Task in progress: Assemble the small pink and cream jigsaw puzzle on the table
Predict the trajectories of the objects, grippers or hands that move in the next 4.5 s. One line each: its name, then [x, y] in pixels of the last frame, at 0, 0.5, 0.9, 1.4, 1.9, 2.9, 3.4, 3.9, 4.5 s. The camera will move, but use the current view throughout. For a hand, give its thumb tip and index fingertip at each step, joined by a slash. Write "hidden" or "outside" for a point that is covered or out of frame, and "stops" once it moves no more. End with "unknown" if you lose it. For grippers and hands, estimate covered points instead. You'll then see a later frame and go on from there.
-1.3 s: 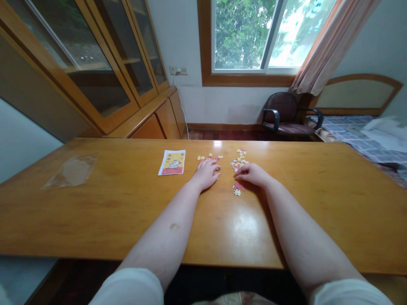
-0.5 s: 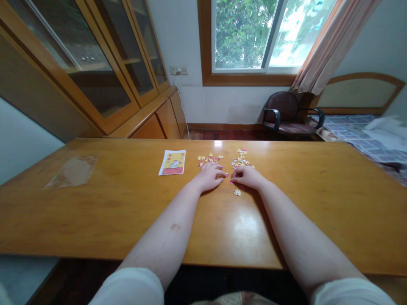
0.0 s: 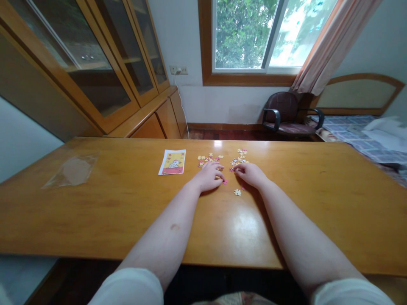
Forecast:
pile of multicolored puzzle pieces: [240, 159] [240, 159] [240, 159] [240, 159] [240, 159] [238, 162] [232, 154] stops
left hand: [221, 180]/[224, 182] [222, 178]/[225, 180] [235, 196]/[237, 195] [229, 187]/[232, 193] [228, 192]/[240, 194] [216, 167]/[205, 156] stops
right hand: [236, 173]/[233, 171] [237, 173]/[240, 174] [237, 167]/[239, 171] [237, 168]/[239, 171] [238, 166]/[240, 170] [230, 172]/[242, 153] [227, 161]/[230, 150] [231, 147]/[233, 142] [233, 171]/[238, 151]

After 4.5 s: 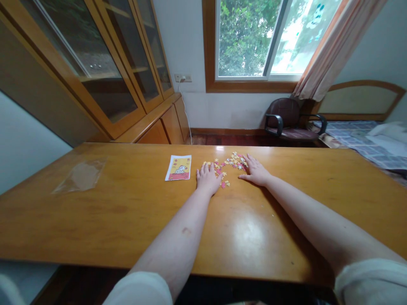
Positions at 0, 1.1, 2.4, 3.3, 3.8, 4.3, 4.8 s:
pile of multicolored puzzle pieces: [237, 161] [240, 161] [223, 157] [227, 158] stops
pile of yellow puzzle pieces: [215, 169] [214, 172] [230, 182] stops
left hand: [222, 173]/[211, 164] [215, 171]/[209, 162] [233, 184]/[231, 172] [215, 171]/[218, 166] [209, 185]/[214, 186] [212, 195]/[221, 196] [216, 196]/[226, 188]
right hand: [238, 177]/[243, 156] [215, 179]/[214, 163] [222, 162]/[224, 151] [246, 175]/[244, 168] [244, 183]/[238, 180] [243, 203]/[233, 206] [244, 205]/[234, 208]

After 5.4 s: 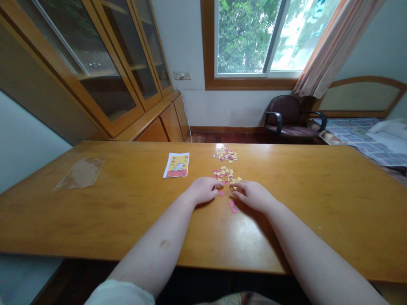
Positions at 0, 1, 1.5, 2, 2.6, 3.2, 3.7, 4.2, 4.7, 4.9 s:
left hand: [216, 191]/[225, 188] [208, 184]/[212, 187] [210, 183]/[216, 177] [210, 181]/[214, 180] [212, 182]/[218, 178] [211, 181]/[218, 177] [212, 181]/[219, 178] [213, 182]/[220, 179] [215, 184]/[219, 187] [214, 177]/[218, 173]
right hand: [234, 192]/[231, 188] [239, 186]/[238, 189] [224, 203]/[219, 189] [231, 186]/[231, 182] [227, 186]/[228, 173] [227, 183]/[230, 175] [222, 192]/[221, 179] [222, 193]/[222, 177] [224, 189]/[225, 178] [227, 183]/[231, 172]

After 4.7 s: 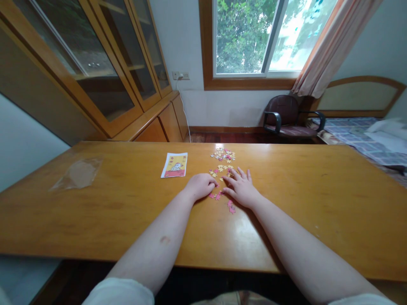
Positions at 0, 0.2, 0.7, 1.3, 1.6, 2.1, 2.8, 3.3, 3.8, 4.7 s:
left hand: [213, 184]/[217, 187] [212, 177]/[216, 173] [210, 175]/[209, 166] [216, 183]/[223, 177] [214, 182]/[219, 177] [213, 181]/[218, 173] [215, 184]/[221, 186] [204, 178]/[209, 178] [205, 179]/[212, 173] [215, 182]/[218, 174]
right hand: [222, 189]/[223, 178] [225, 183]/[229, 172] [228, 179]/[232, 169] [226, 180]/[230, 169] [228, 179]/[229, 176] [227, 182]/[226, 173] [238, 175]/[243, 166] [242, 172]/[238, 181] [232, 181]/[232, 186] [224, 190]/[228, 174]

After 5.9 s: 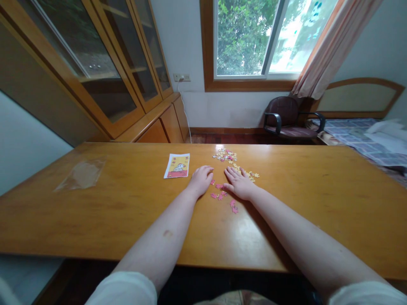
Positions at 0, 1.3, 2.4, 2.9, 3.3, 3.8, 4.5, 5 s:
pile of yellow puzzle pieces: [246, 173] [254, 173] [252, 170] [254, 170] stops
pile of pink puzzle pieces: [222, 196] [222, 196] [222, 196] [222, 196] [222, 196] [224, 190] [224, 186] [224, 184]
left hand: [211, 174]/[214, 170] [211, 176]/[214, 171] [211, 178]/[214, 172] [211, 177]/[216, 171] [210, 178]/[212, 174] [222, 187]/[218, 172] [226, 189]/[222, 172] [226, 190]/[221, 174]
right hand: [222, 183]/[224, 171] [227, 180]/[233, 167] [250, 167]/[250, 167] [248, 173]/[261, 164] [225, 200]/[230, 178] [225, 191]/[229, 175] [227, 187]/[229, 172] [223, 198]/[229, 180]

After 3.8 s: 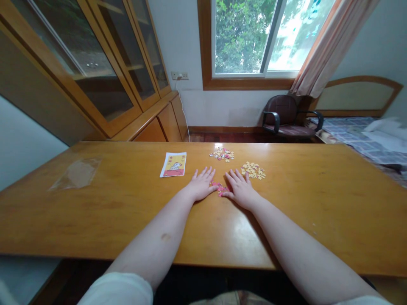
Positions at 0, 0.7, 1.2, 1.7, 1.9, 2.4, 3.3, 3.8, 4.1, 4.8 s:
pile of pink puzzle pieces: [220, 189] [220, 185] [220, 183] [221, 181] [220, 181] [221, 180] stops
left hand: [219, 186]/[216, 171] [223, 188]/[220, 171] [223, 189]/[218, 173] [215, 182]/[215, 172] [216, 183]/[216, 176] [219, 185]/[219, 181] [218, 184]/[220, 185] [219, 188]/[217, 187] [216, 187]/[219, 189] [219, 194]/[217, 193]
right hand: [222, 190]/[226, 174] [224, 186]/[226, 171] [220, 197]/[227, 179] [228, 185]/[229, 185] [224, 191]/[224, 192] [228, 184]/[228, 187] [231, 181]/[230, 185] [233, 180]/[231, 182] [233, 182]/[229, 182] [227, 187]/[224, 187]

